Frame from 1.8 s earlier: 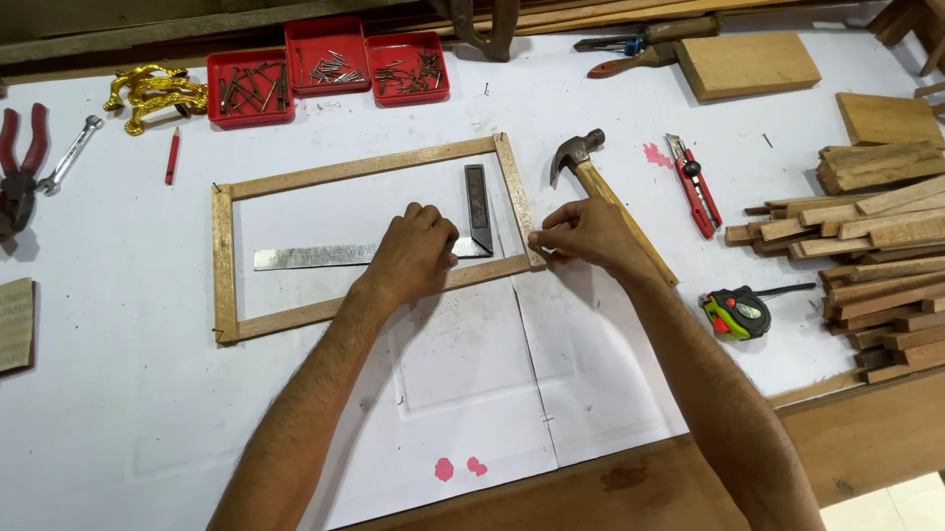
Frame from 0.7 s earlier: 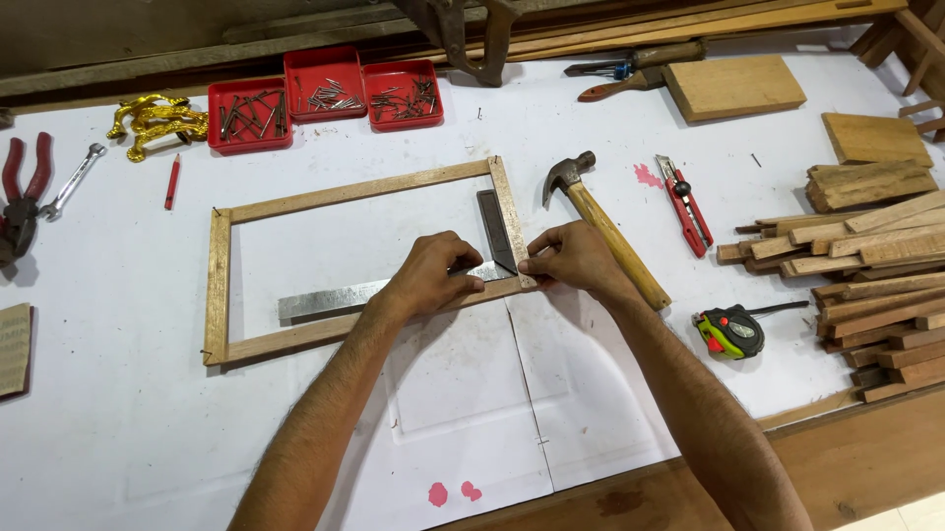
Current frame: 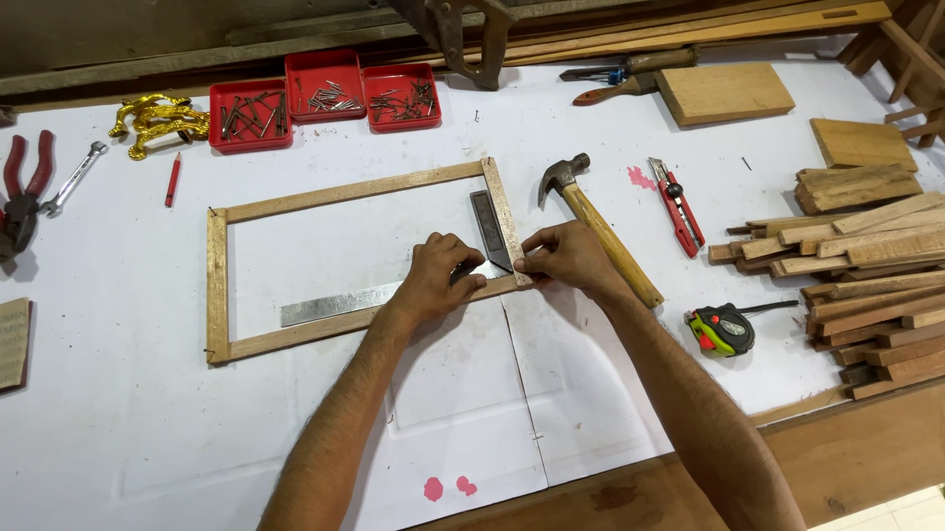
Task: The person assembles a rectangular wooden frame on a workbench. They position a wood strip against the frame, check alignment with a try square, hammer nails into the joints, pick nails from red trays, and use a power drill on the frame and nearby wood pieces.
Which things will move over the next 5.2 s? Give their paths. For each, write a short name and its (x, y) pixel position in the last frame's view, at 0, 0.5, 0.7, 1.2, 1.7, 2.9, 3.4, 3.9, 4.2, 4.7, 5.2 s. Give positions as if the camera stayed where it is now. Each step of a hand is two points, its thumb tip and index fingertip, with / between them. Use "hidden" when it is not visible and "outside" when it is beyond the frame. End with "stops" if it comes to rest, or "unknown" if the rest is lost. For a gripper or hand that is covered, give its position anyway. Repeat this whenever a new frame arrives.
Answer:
steel try square with dark handle: (384, 295) (385, 296) (386, 297) (387, 295) (388, 277) outside outside outside outside outside outside
left hand: (486, 282)/(481, 266) (488, 283)/(483, 266) (489, 282)/(483, 266) (488, 278)/(480, 262) (473, 253)/(468, 246) (49, 400)/(13, 400) (12, 424)/outside (2, 431)/outside outside outside outside
right hand: (519, 264)/(525, 254) (518, 264)/(525, 252) (519, 264)/(526, 255) (519, 261)/(526, 255) (518, 262)/(524, 255) (103, 404)/(112, 366) (54, 394)/(46, 373) (39, 392)/(22, 375) (39, 400)/(16, 378) (65, 391)/(62, 374) (43, 387)/(46, 356)

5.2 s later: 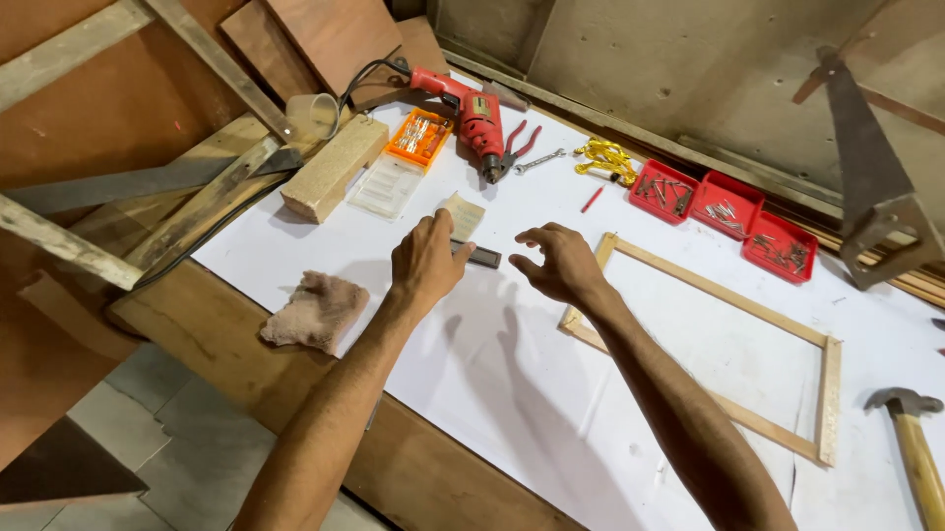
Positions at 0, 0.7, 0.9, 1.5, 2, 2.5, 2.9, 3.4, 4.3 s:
left hand: (473, 248)/(448, 230) (615, 302)/(604, 266) (665, 322)/(654, 288) (771, 410)/(764, 388) (771, 413)/(762, 396) (764, 414)/(756, 395) (753, 400)/(748, 358) (618, 283)/(616, 240) (421, 95)/(401, 60)
right hand: (512, 260)/(518, 242) (691, 315)/(697, 299) (758, 336)/(762, 325) (836, 414)/(851, 409) (824, 422)/(835, 417) (814, 419)/(827, 416) (841, 384)/(890, 373) (683, 281)/(695, 262) (512, 85)/(522, 72)

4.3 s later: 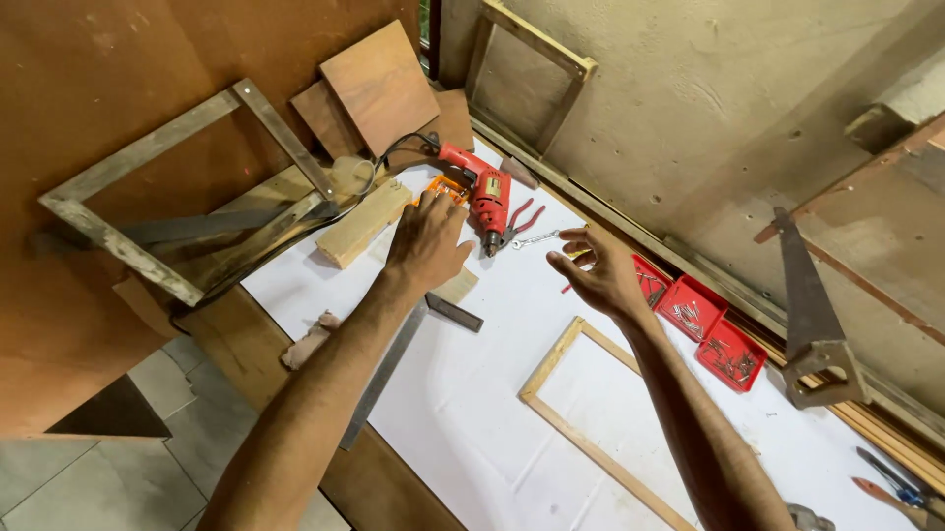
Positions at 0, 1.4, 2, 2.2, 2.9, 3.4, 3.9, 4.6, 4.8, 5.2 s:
red corded power drill: (489, 192) (490, 189) (473, 166) (447, 166) (368, 181) (362, 181) (375, 189) (395, 201) (395, 203) (367, 217)
left hand: (472, 246)/(461, 216) (455, 159)/(458, 142) (415, 152)/(412, 116) (389, 172)/(375, 131) (336, 193)/(350, 160) (337, 198)/(338, 166) (353, 208)/(353, 189) (314, 163)/(394, 183) (324, 175)/(397, 198) (299, 198)/(368, 216)
right hand: (551, 257)/(563, 237) (475, 210)/(509, 164) (471, 200)/(487, 142) (459, 199)/(461, 133) (421, 186)/(396, 132) (460, 117)/(443, 127) (465, 127)/(449, 134) (462, 134)/(457, 117) (461, 133)/(456, 113) (421, 138)/(415, 118)

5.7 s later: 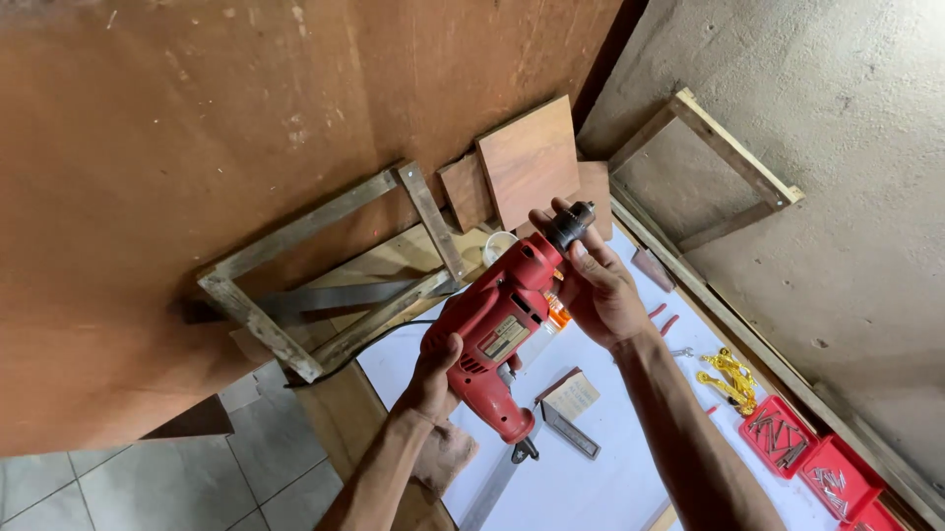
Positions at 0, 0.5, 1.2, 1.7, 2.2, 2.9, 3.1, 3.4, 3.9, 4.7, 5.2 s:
red corded power drill: (493, 327) (467, 354) (434, 369) (421, 389) (417, 381) (410, 397) (409, 405) (406, 397) (409, 399) (424, 395) (422, 400)
left hand: (453, 340)/(491, 300) (437, 359)/(457, 328) (379, 360)/(420, 335) (393, 345)/(408, 331) (389, 343)/(405, 325) (315, 317)/(366, 332) (337, 310)/(345, 334) (338, 298)/(351, 319) (334, 287)/(348, 314) (323, 278)/(366, 284) (367, 350)/(367, 326)
right hand: (579, 244)/(559, 203) (478, 354)/(495, 291) (461, 439)/(459, 358) (468, 417)/(453, 368) (461, 406)/(454, 365) (469, 398)/(459, 374) (466, 404)/(455, 381) (470, 401)/(456, 373) (472, 409)/(456, 375) (485, 406)/(471, 378) (486, 408)/(471, 380)

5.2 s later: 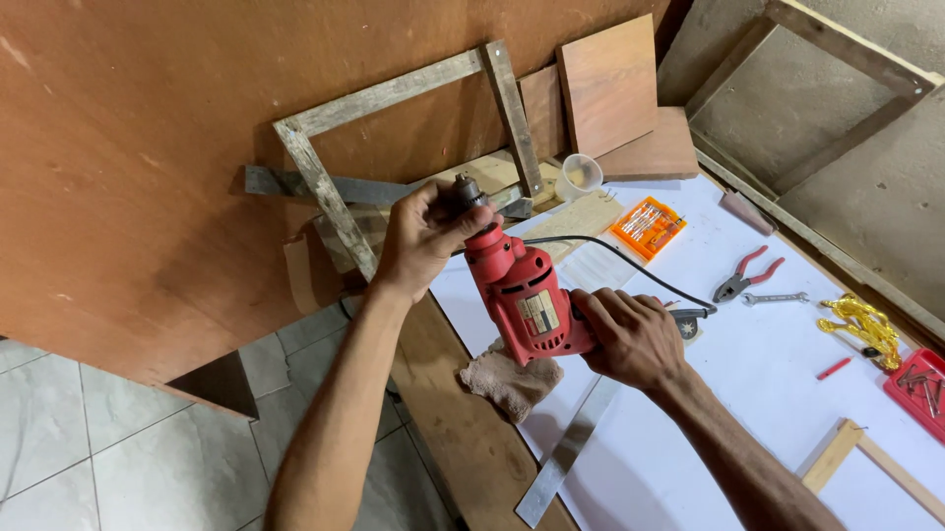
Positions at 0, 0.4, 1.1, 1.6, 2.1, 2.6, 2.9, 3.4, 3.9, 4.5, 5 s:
red corded power drill: (529, 305) (524, 307) (550, 303) (624, 279) (710, 240) (801, 172) (796, 199) (773, 228) (780, 231) (839, 235) (839, 235)
left hand: (483, 215)/(475, 202) (490, 220)/(467, 200) (479, 196)/(541, 178) (603, 147)/(619, 162) (716, 153)/(698, 166) (817, 144)/(786, 127) (794, 212)/(753, 188) (769, 255)/(734, 217) (760, 251)/(751, 217) outside outside
right hand: (592, 336)/(578, 296) (592, 334)/(574, 292) (601, 339)/(591, 296) (659, 336)/(653, 283) (716, 316)/(729, 272) (755, 253)/(797, 228) (747, 255)/(793, 247) (720, 272)/(766, 275) (757, 298)/(796, 284) outside outside

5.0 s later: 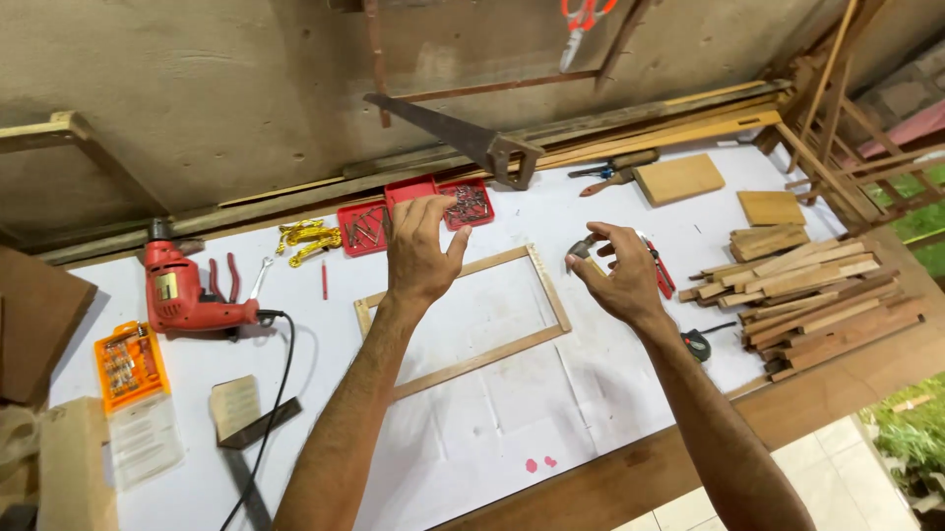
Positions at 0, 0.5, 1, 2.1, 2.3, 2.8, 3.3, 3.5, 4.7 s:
claw hammer with wooden handle: (583, 248) (583, 248) (583, 248) (583, 248) (583, 248) (583, 248) (583, 248) (614, 283) (623, 267)
small metal nail: hidden hidden hidden hidden (482, 223) (515, 253) (561, 307) (560, 323) (557, 329)
left hand: (468, 229)/(452, 200) (486, 245)/(475, 226) (460, 233)/(454, 221) (471, 215)/(464, 217) (483, 222)/(480, 225) (517, 256)/(514, 251) (560, 309)/(560, 304) (561, 327)/(559, 321) (556, 322)/(560, 323)
right hand: (569, 261)/(590, 229) (557, 270)/(565, 251) (506, 245)/(508, 239) (510, 231)/(508, 215) (531, 217)/(532, 202) (559, 240)/(559, 227) (625, 318)/(629, 300) (625, 326)/(635, 294) (631, 295)/(639, 292)

